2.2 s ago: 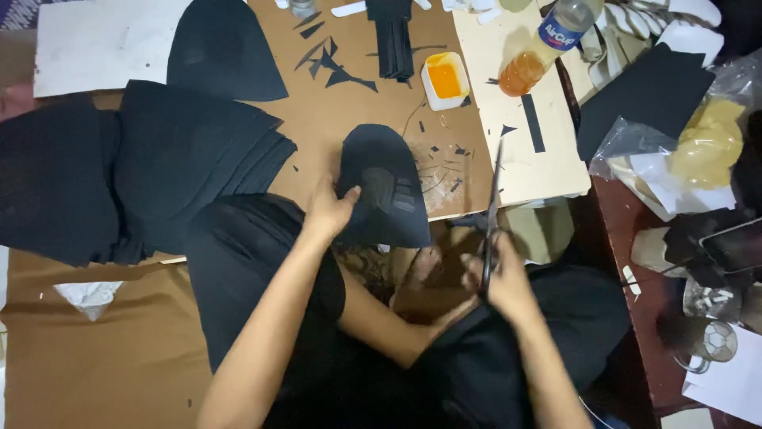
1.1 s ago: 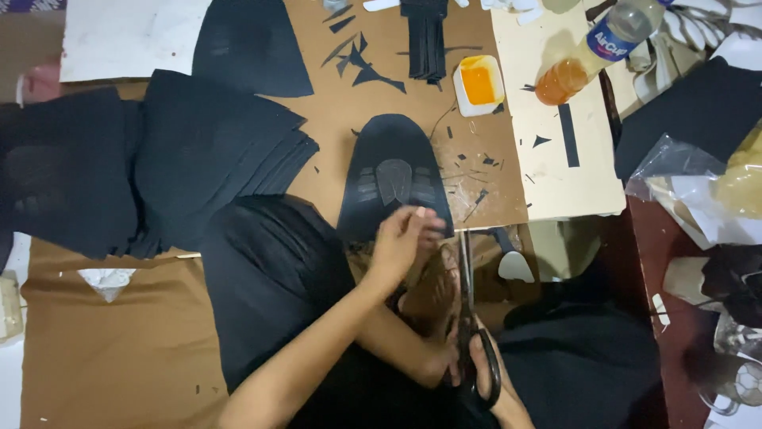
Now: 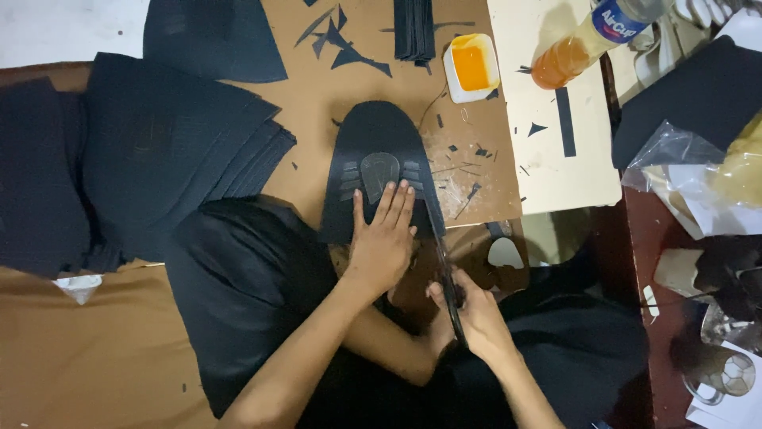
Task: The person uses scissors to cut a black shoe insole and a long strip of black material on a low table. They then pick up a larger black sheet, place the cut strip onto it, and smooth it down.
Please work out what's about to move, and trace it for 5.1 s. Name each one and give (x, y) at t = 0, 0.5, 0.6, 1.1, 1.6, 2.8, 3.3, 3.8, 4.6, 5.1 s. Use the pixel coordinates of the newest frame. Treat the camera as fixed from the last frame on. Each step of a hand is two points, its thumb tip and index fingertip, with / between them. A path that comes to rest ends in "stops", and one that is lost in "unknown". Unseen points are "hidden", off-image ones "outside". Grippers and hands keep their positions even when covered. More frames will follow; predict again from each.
large black scissors: (445, 269) (442, 270) (443, 270) (443, 271) (443, 268) (443, 267) (437, 256) (436, 240) (494, 224) (492, 177)
left hand: (413, 229)/(410, 190) (412, 228)/(412, 189) (413, 228)/(412, 189) (412, 228)/(412, 190) (411, 228)/(410, 190) (411, 227)/(412, 191) (405, 199)/(405, 168) (408, 200)/(405, 167) (406, 198)/(409, 163) (478, 271)/(477, 252)
right hand: (429, 286)/(431, 284) (428, 282)/(429, 291) (427, 279)/(429, 285) (427, 284)/(426, 281) (432, 272)/(431, 293) (429, 269)/(440, 287) (428, 259)/(434, 280) (425, 234)/(435, 262) (475, 229)/(492, 233) (495, 176)/(523, 161)

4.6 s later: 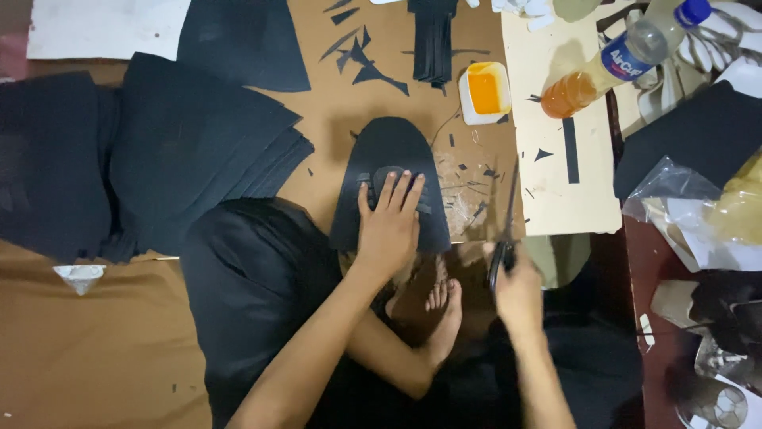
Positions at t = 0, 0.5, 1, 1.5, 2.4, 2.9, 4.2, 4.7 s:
large black scissors: (505, 238) (506, 195) (531, 224) stops
black rounded shoe piece with patch: (391, 184) (392, 185) (392, 185) (392, 185) (392, 186) (426, 172) (436, 119) (441, 128)
left hand: (415, 211)/(421, 178) (482, 287)/(482, 267) (385, 216)/(373, 178) (399, 214)/(378, 177) (371, 196)/(329, 173) (405, 169)/(396, 150) (430, 166)/(416, 118) (434, 163)/(421, 126)
right hand: (481, 245)/(496, 250) (503, 196)/(530, 183) (407, 220)/(415, 176) (393, 238)/(413, 186) (419, 209)/(447, 177) (431, 174)/(455, 156) (463, 177)/(478, 149) (444, 173)/(477, 129)

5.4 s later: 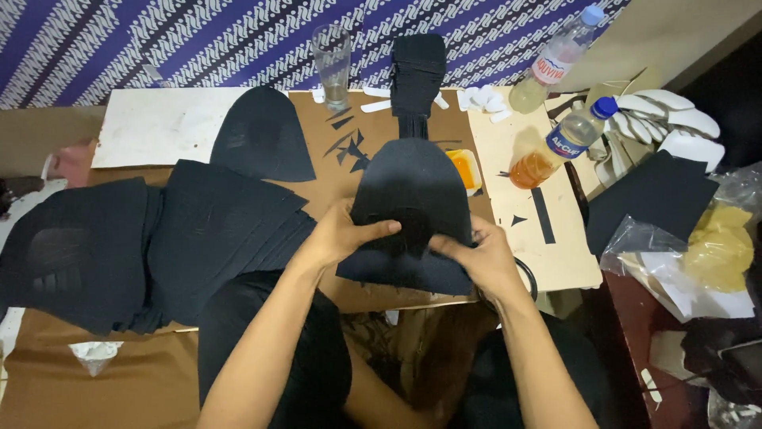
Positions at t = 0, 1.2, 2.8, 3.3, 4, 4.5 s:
black rounded shoe piece with patch: (410, 218) (151, 183) (88, 253) stops
long black strip: (543, 216) (543, 216) (539, 214) (538, 215) (412, 201) (430, 208)
left hand: (400, 229)/(394, 208) (89, 210)/(26, 220) unknown
right hand: (427, 241)/(437, 226) (463, 211)/(450, 192) (547, 229)/(560, 225) (542, 238)/(546, 237) (413, 244)/(419, 232) (432, 245)/(433, 235)

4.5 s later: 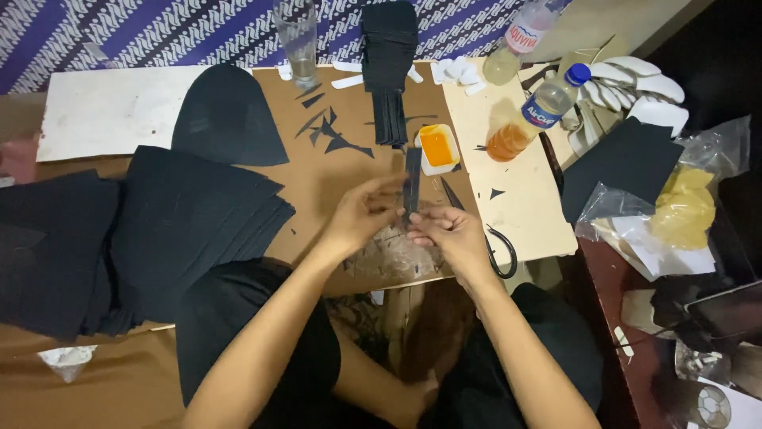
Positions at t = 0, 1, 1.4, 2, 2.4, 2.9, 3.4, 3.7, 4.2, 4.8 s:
large black scissors: (486, 236) (468, 231) (473, 263) (402, 259) (402, 261) stops
long black strip: (412, 185) (372, 154) (377, 150) (385, 155) (391, 163) stops
left hand: (409, 210)/(403, 178) (378, 188)/(373, 152) (379, 188)/(381, 155) (388, 193)/(389, 162) (393, 199)/(396, 169) (391, 202)/(395, 169) (389, 198)/(394, 169) (392, 199)/(394, 166) (391, 202)/(395, 169) (387, 206)/(389, 172)
right hand: (415, 222)/(416, 212) (475, 262)/(493, 237) (451, 272)/(451, 270) (395, 273)/(395, 289) (397, 279)/(386, 282) (394, 277)/(386, 286) (392, 277)/(388, 288) (397, 276)/(385, 291) (394, 280)/(386, 279) (396, 270)/(385, 284)

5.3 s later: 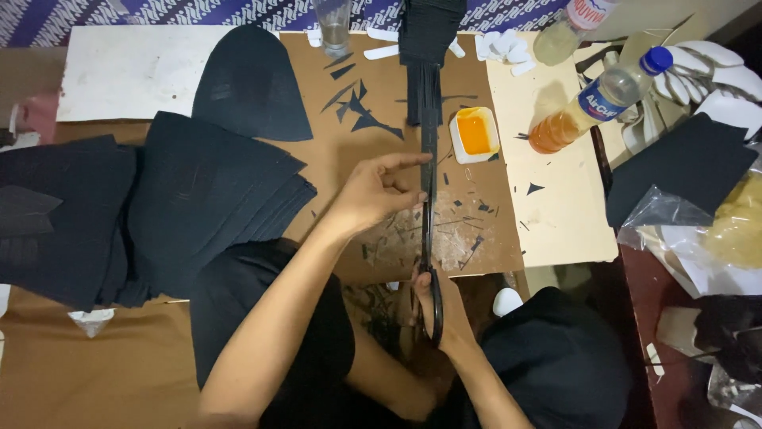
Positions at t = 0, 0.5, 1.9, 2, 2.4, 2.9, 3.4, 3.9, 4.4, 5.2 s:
long black strip: (429, 155) (429, 155) (430, 155) (429, 156) (429, 156) (422, 157) (430, 166) (429, 167) (422, 170) (429, 180)
left hand: (420, 201)/(424, 161) (421, 199)/(424, 160) (424, 194)/(428, 153) (425, 193)/(429, 153) (423, 193)/(426, 152) (421, 183)/(422, 145) (425, 192)/(427, 153) (425, 193)/(427, 153) (421, 179)/(421, 143) (427, 194)/(427, 151)

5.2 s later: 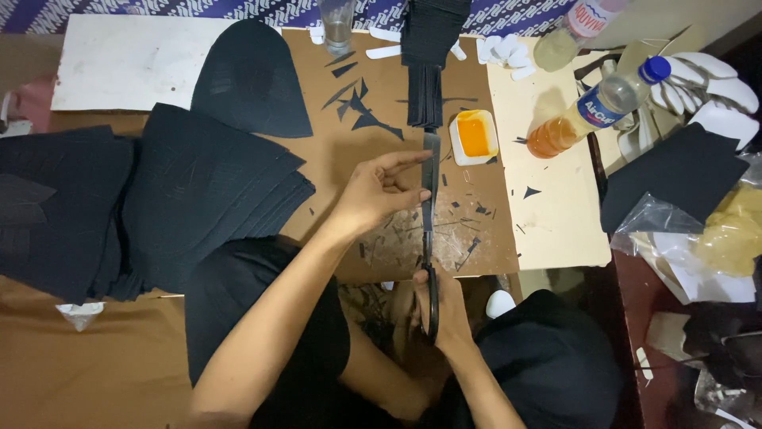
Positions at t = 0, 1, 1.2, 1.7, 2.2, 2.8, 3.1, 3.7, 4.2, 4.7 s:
large black scissors: (429, 259) (431, 255) (430, 256) (430, 255) (435, 248) (481, 224) (484, 223) (529, 199) (489, 215) (478, 217)
long black strip: (430, 180) (431, 198) (431, 199) (430, 199) (433, 204) (432, 206) (427, 204) (447, 248) (432, 186) (434, 166)
left hand: (428, 194)/(429, 152) (433, 195)/(425, 151) (431, 196)/(426, 153) (429, 196)/(423, 154) (431, 202)/(424, 162) (431, 203)/(419, 160) (426, 180)/(417, 182) (455, 241)/(469, 225) (434, 186)/(439, 166) (434, 208)/(432, 175)
right hand: (414, 269)/(416, 286) (422, 264)/(419, 284) (422, 263)/(420, 284) (416, 265)/(418, 289) (422, 260)/(416, 282) (444, 239)/(447, 240) (439, 239)/(458, 239) (474, 208)/(496, 212) (440, 231)/(465, 231) (450, 223)/(456, 235)

